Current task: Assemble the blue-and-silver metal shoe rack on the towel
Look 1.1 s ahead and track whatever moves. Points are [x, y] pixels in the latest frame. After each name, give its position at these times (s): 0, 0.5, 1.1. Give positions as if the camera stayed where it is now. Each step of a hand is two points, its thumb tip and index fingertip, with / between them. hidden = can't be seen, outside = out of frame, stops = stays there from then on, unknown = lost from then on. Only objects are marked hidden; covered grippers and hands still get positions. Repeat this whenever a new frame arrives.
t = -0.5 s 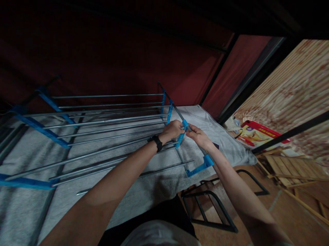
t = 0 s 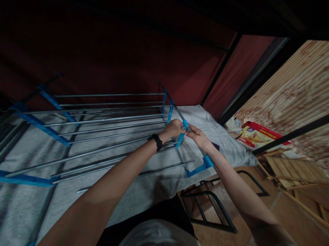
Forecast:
blue-and-silver metal shoe rack: [113, 133] [115, 140] [114, 141]
silver metal rod: [103, 149] [123, 145] [117, 146]
left hand: [184, 132]/[183, 131] [185, 132]/[181, 130] [177, 134]/[178, 133]

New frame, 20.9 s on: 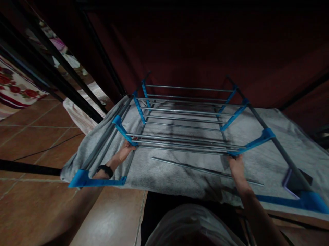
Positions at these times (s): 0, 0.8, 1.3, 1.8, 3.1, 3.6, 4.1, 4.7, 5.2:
blue-and-silver metal shoe rack: [183, 127] [182, 124] [182, 123] [181, 123] [180, 122] stops
silver metal rod: [184, 141] [184, 141] [177, 140] [172, 135] [171, 135] [171, 135] [170, 135] stops
right hand: [229, 157]/[233, 155] [238, 148]/[243, 142] [241, 146]/[241, 146] [241, 145]/[240, 146] [239, 147]/[238, 145] [239, 147]/[237, 145] [237, 147]/[236, 145] stops

